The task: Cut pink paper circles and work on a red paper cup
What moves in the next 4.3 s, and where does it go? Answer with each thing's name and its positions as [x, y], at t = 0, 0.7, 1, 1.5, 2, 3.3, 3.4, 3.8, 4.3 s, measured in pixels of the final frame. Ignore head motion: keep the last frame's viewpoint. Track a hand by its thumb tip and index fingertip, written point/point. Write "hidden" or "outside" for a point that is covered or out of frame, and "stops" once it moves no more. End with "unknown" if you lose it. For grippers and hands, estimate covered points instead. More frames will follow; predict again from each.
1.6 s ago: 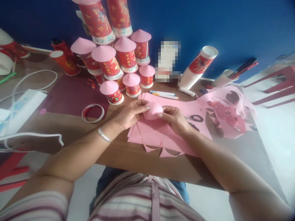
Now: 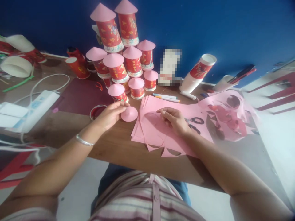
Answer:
pink paper cone: [129, 114] [113, 111] [109, 112] stops
small red cup tower with pink roof: [118, 94] [118, 94] [118, 94] [117, 94] [109, 92] [109, 90] stops
left hand: [129, 108]/[128, 106] [112, 106]/[110, 106] [109, 103]/[107, 101] [124, 102]/[116, 96] [117, 99]/[109, 91] [111, 100]/[104, 95] [107, 101]/[98, 93] [150, 111]/[140, 118] [158, 111]/[160, 107]
right hand: [160, 111]/[158, 114] [159, 113]/[156, 115] [159, 114]/[156, 115] [159, 114]/[156, 116] [159, 115]/[156, 116] [159, 113]/[156, 116] [159, 112]/[157, 117] [162, 111]/[168, 123] [168, 108]/[167, 105]

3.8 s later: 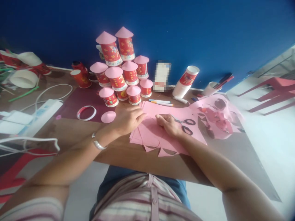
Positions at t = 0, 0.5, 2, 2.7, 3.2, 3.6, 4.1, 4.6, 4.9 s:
black-handled scissors: [186, 125] [186, 125] [174, 121] [170, 118] [171, 118] [172, 119] [176, 121] [178, 122] [178, 122]
left hand: [146, 114]/[138, 121] [154, 115]/[156, 111] [142, 109]/[142, 115] [155, 120]/[156, 118] [155, 118]/[156, 116] [154, 117]/[156, 117] [154, 117]/[156, 117] [161, 106]/[164, 100] [171, 110]/[172, 107]
right hand: [156, 114]/[163, 125] [162, 111]/[161, 109] [175, 119]/[170, 121] [169, 118]/[167, 116] [170, 117]/[168, 116] [171, 117]/[168, 116] [176, 113]/[174, 112] [182, 90]/[196, 79] [179, 90]/[193, 78]

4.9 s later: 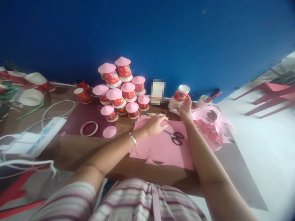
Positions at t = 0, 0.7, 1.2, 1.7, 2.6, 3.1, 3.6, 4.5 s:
red patterned paper cup: [181, 93] [181, 94] [181, 92] [183, 92] [157, 118] [149, 125] [148, 128] [148, 125]
left hand: [167, 125]/[168, 122] [160, 129]/[161, 118] [184, 100]/[180, 88] [185, 99]/[181, 92] [161, 123]/[157, 115] [153, 130]/[149, 122] [152, 133]/[148, 127] [152, 133]/[149, 123]
right hand: [174, 105]/[186, 94] [174, 103]/[185, 91] [177, 104]/[182, 94] [177, 104]/[181, 95] [183, 104]/[182, 102] [196, 116]/[193, 115] [193, 122]/[186, 117] [148, 137]/[148, 124]

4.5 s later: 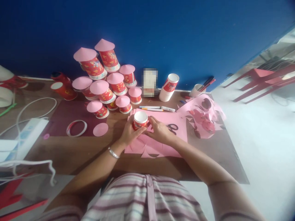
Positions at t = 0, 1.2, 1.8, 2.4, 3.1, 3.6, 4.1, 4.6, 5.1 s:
left hand: [146, 127]/[143, 118] [148, 130]/[141, 115] [149, 133]/[145, 118] [138, 120]/[139, 115] [145, 124]/[145, 118] [143, 122]/[143, 119] [139, 121]/[139, 120] stops
right hand: [142, 131]/[142, 118] [144, 129]/[146, 114] [143, 130]/[146, 113] [152, 121]/[150, 122] [153, 127]/[150, 118] [154, 126]/[151, 120] [156, 124]/[151, 122] [169, 111]/[168, 111] [172, 108]/[171, 108]

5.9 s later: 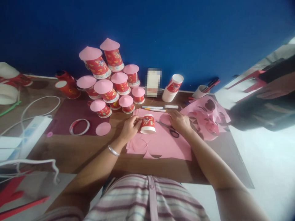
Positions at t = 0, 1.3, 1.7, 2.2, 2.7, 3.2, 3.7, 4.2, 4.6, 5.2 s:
left hand: [142, 121]/[142, 120] [143, 126]/[142, 121] [140, 127]/[139, 127] [141, 127]/[138, 129] [141, 128]/[139, 133] [141, 132]/[139, 134] [142, 117]/[139, 118] [147, 112]/[147, 109] [149, 113]/[147, 114] [150, 115]/[149, 116]
right hand: [170, 115]/[168, 113] [157, 126]/[156, 123] [159, 127]/[155, 123] [155, 129]/[153, 119] [164, 118]/[161, 118] [164, 112]/[163, 114] [162, 111]/[161, 113] [160, 117]/[160, 118] [161, 114]/[161, 114] [163, 113]/[163, 115]

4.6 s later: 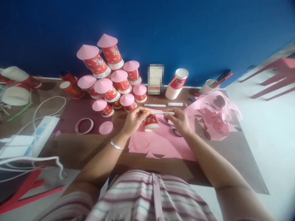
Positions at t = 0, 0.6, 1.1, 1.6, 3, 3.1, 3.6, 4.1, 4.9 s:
red patterned paper cup: [152, 122] [152, 122] [152, 122] [152, 122] [152, 122] [152, 122] [152, 122] [150, 120] [161, 118]
white marker with yellow cap: [159, 113] [158, 114] [157, 115] [160, 109] [159, 111] [159, 110] [152, 115] [145, 111] [151, 108]
left hand: [150, 112]/[148, 113] [151, 114]/[150, 115] [151, 116]/[150, 115] [144, 113]/[144, 108] [142, 111]/[142, 108] [142, 111]/[142, 108] [147, 115]/[149, 114] [143, 112]/[145, 110] [148, 110]/[150, 108]
right hand: [163, 113]/[163, 113] [164, 112]/[165, 114] [162, 115]/[160, 116] [166, 111]/[164, 110] [165, 112]/[165, 114] [166, 111]/[165, 113] [159, 116]/[158, 117] [152, 128]/[156, 120] [170, 124]/[169, 120]

